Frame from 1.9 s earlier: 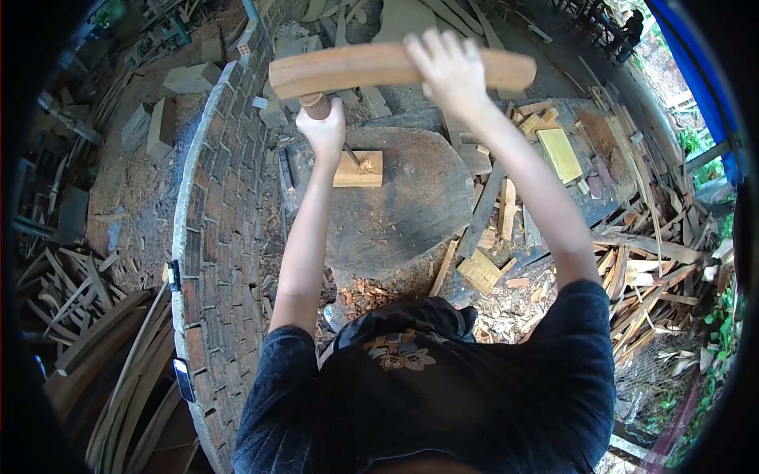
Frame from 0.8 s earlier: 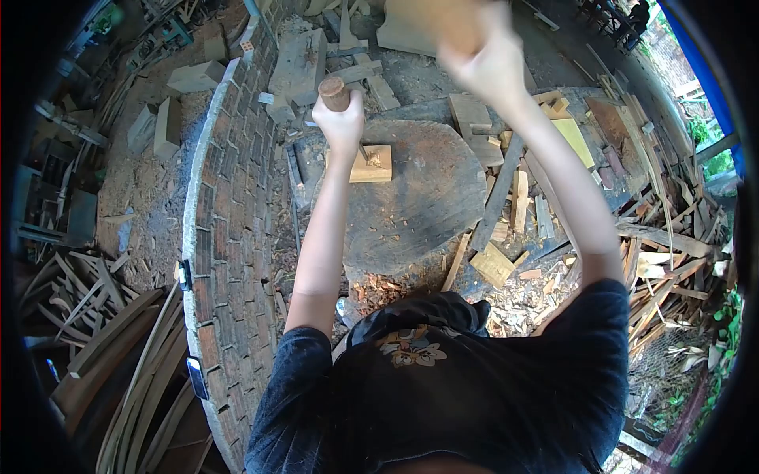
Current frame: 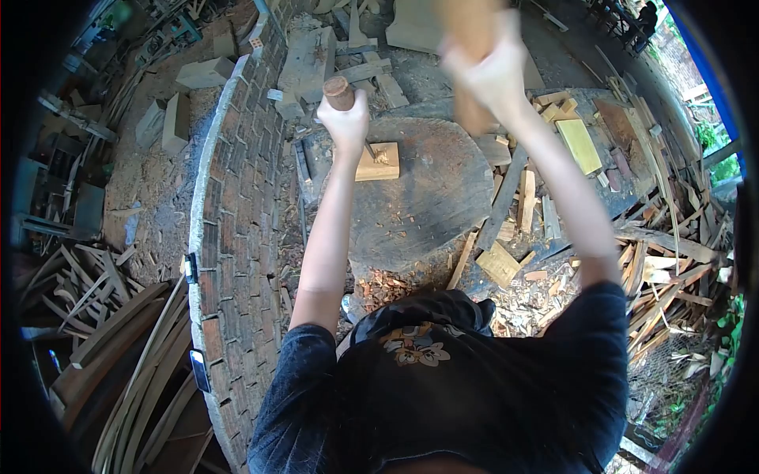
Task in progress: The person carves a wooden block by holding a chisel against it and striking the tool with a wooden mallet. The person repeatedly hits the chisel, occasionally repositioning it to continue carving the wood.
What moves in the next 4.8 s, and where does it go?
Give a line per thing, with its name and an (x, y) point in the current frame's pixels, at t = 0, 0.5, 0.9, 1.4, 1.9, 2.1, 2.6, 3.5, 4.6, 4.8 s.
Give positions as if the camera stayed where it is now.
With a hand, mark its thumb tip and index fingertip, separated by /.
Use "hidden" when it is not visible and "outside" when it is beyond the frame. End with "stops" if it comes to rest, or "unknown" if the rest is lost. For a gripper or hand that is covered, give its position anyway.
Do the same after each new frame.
wooden-handled chisel: (347, 113) (357, 105) (338, 108) (315, 131) (317, 153) (311, 137) (340, 124) (341, 129) (340, 115) (334, 118)
long curved wooden mallet stick: (472, 41) (440, 59) (435, 137) (404, 155) (409, 164) (408, 162) (408, 163) (408, 163) (488, 12) (418, 21)
left hand: (357, 90)/(352, 96) (370, 78)/(365, 87) (343, 84)/(340, 90) (301, 110)/(305, 116) (282, 137)/(292, 144) (276, 115)/(284, 124) (330, 92)/(331, 106) (331, 95)/(334, 110) (348, 89)/(345, 97) (342, 90)/(339, 100)
right hand: (459, 51)/(483, 21) (469, 69)/(481, 36) (417, 144)/(439, 137) (389, 160)/(414, 158) (388, 159)/(419, 166) (387, 160)/(415, 168) (388, 161)/(418, 167) (388, 160)/(417, 168) (458, 12)/outside (445, 24)/outside

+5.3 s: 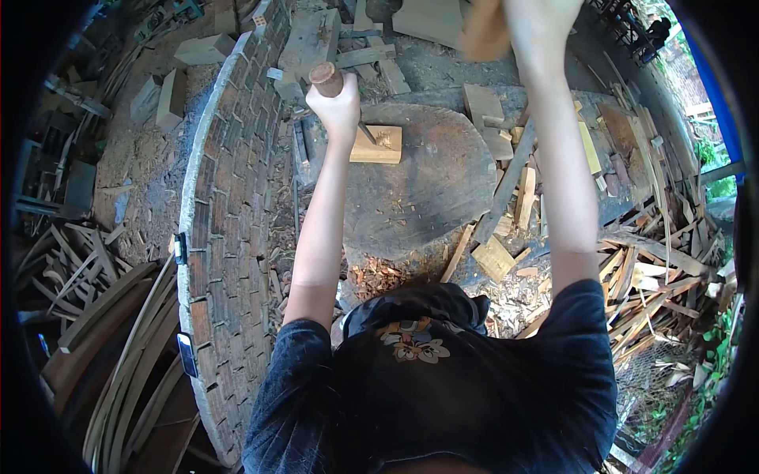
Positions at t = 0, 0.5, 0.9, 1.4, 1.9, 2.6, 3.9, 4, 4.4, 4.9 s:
wooden-handled chisel: (339, 102) (342, 101) (338, 102) (333, 105) (311, 145) (332, 112) (334, 107) (336, 108) (337, 106) (341, 95)
long curved wooden mallet stick: (489, 21) (459, 6) (476, 12) (468, 132) (417, 160) (417, 161) (416, 159) (416, 159) (416, 160) (444, 121)
left hand: (346, 74)/(342, 85) (349, 74)/(346, 83) (346, 75)/(345, 84) (333, 80)/(336, 85) (267, 128)/(274, 135) (314, 87)/(315, 88) (322, 82)/(323, 90) (321, 81)/(323, 89) (324, 79)/(326, 88) (339, 69)/(341, 76)
right hand: outside outside outside (445, 130)/(466, 123) (396, 159)/(427, 164) (397, 160)/(426, 164) (397, 160)/(426, 164) (397, 160)/(426, 164) (398, 160)/(426, 164) (428, 125)/(445, 119)

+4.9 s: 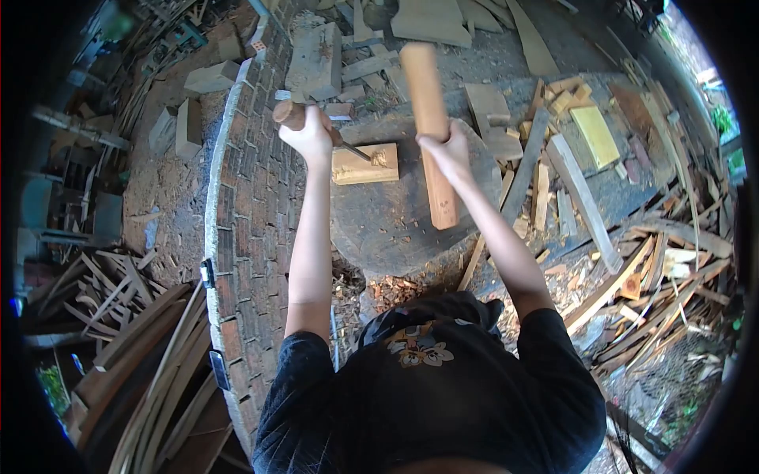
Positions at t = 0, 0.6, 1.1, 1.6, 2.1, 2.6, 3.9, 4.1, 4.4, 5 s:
wooden-handled chisel: (318, 129) (318, 133) (314, 134) (304, 137) (315, 134) (326, 132) (316, 132) (326, 129) stops
long curved wooden mallet stick: (433, 134) (337, 52) (343, 21) (398, 18) (375, 14) (377, 47) (411, 23) (347, 48) (419, 46) (378, 44)
left hand: (311, 104)/(314, 111) (319, 106)/(318, 116) (317, 108)/(316, 118) (305, 110)/(306, 121) (318, 107)/(318, 116) (329, 103)/(329, 114) (317, 105)/(319, 113) (326, 103)/(326, 110) (332, 101)/(330, 112) (331, 98)/(332, 107)
right hand: (416, 141)/(435, 131) (369, 28)/outside (365, 15)/outside outside (354, 20)/outside (403, 36)/(357, 13) (397, 18)/outside (394, 31)/outside outside (408, 27)/outside

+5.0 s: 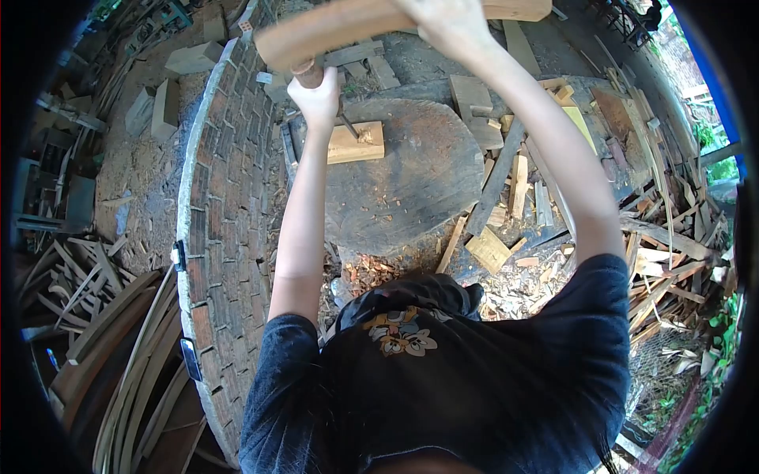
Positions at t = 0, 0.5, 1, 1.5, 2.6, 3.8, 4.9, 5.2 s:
wooden-handled chisel: (321, 95) (327, 92) (318, 91) (307, 93) (302, 101) (318, 97) (315, 90) (309, 88)
long curved wooden mallet stick: (391, 14) (401, 13) (410, 12) (397, 123) (400, 142) (400, 142) outside outside
left hand: (329, 67)/(329, 76) (335, 67)/(330, 77) (322, 65)/(321, 73) (308, 67)/(307, 77) (298, 72)/(298, 86) (316, 67)/(317, 80) (321, 63)/(318, 70) (316, 62)/(311, 66)
right hand: (421, 3)/outside outside (399, 16)/outside (378, 131)/(405, 113) (378, 138)/(404, 138) (378, 138)/(402, 138) outside outside

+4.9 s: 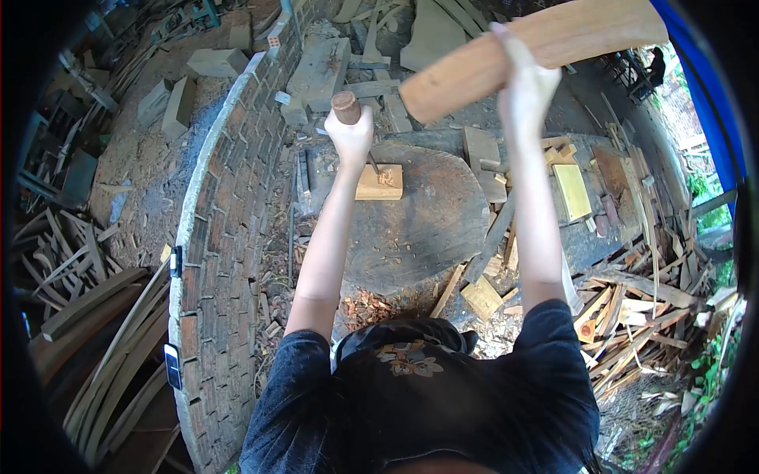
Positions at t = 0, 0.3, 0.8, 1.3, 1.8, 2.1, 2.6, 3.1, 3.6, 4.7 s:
wooden-handled chisel: (355, 130) (350, 128) (346, 131) (371, 133) (374, 147) (384, 153) (354, 129) (345, 132) (353, 133) (367, 133)
long curved wooden mallet stick: (522, 50) (490, 32) (480, 293) (479, 269) (527, 118) (470, 112) (451, 66) (475, 34) (463, 51) (532, 29)
left hand: (364, 105)/(361, 111) (361, 104)/(356, 106) (360, 108)/(355, 111) (385, 113)/(380, 108) (387, 125)/(385, 127) (406, 115)/(400, 114) (367, 107)/(362, 117) (355, 111)/(352, 119) (361, 111)/(360, 116) (382, 111)/(378, 119)
right hand: (482, 40)/(498, 28) (484, 58)/(490, 33) (452, 293)/(473, 287) (469, 265)/(472, 261) (534, 131)/(541, 110) (485, 108)/(480, 84) (468, 75)/(460, 45) (444, 35)/(447, 9) (445, 55)/(442, 31) (488, 51)/(498, 22)

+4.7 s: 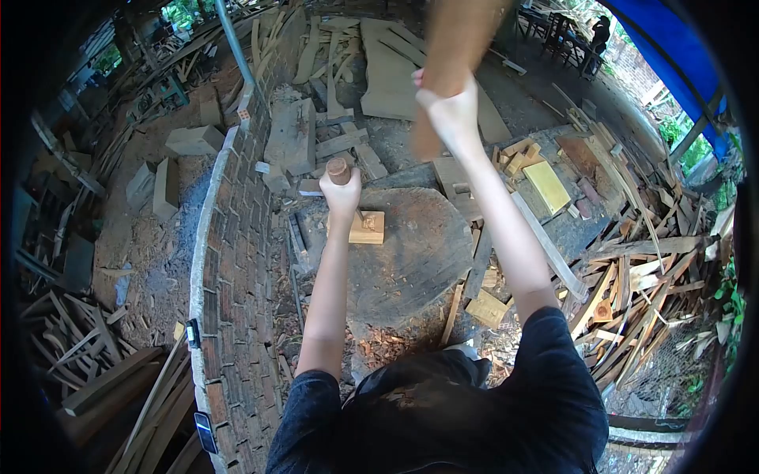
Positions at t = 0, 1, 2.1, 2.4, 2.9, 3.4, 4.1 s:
wooden-handled chisel: (344, 187) (310, 203) (353, 208) (348, 209) (343, 204) (324, 186) (321, 206)
long curved wooden mallet stick: (448, 65) (402, 214) (399, 240) stops
left hand: (352, 166)/(350, 173) (300, 181)/(303, 190) (366, 216)/(362, 198) (364, 222)/(349, 210) (359, 211)/(342, 210) (328, 159)/(326, 174) (314, 178)/(316, 193)
right hand: (419, 96)/(420, 70) (386, 216)/(402, 200) (375, 231)/(393, 243) (375, 230)/(394, 242) (375, 228)/(394, 242) (376, 224)/(393, 243) (379, 221)/(391, 241)

